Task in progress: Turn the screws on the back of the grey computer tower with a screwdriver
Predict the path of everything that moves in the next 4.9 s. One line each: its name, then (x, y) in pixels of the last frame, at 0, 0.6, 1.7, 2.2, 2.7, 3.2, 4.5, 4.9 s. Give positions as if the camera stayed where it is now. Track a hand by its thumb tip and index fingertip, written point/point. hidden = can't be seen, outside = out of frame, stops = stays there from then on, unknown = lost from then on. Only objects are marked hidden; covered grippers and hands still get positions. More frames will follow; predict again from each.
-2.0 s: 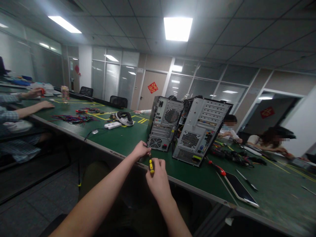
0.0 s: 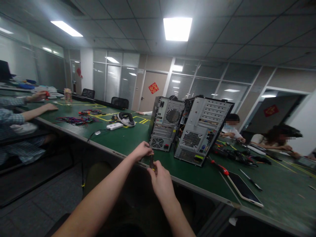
left hand: (154, 149)/(149, 146) (154, 149)/(149, 146) (145, 143)/(148, 141) (145, 144)/(147, 141) (147, 146)/(148, 143) (150, 149)/(148, 144) stops
right hand: (150, 169)/(150, 167) (150, 171)/(149, 165) (149, 165)/(152, 165) (150, 166)/(149, 161) (153, 166)/(150, 161) (153, 167)/(150, 162) (152, 168)/(149, 163) (150, 168)/(150, 165)

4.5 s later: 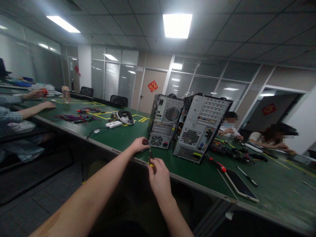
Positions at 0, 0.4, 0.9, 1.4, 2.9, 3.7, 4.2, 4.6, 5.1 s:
right hand: (151, 165)/(148, 160) (149, 165)/(149, 162) (151, 166)/(149, 162) (152, 164)/(151, 162) (148, 170)/(146, 166) (147, 169)/(146, 167) (148, 167)/(146, 163) stops

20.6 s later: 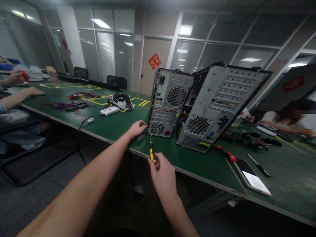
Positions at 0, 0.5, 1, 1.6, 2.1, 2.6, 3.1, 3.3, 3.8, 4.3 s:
left hand: (147, 126)/(146, 127) (147, 126)/(146, 126) (147, 126)/(145, 126) (147, 126)/(145, 126) (147, 127)/(145, 126) (146, 136)/(147, 126) (151, 137)/(147, 126) stops
right hand: (151, 158)/(152, 157) (152, 156)/(151, 153) (149, 157)/(148, 155) (149, 157)/(146, 149) (149, 160)/(145, 152) (151, 159)/(147, 151) stops

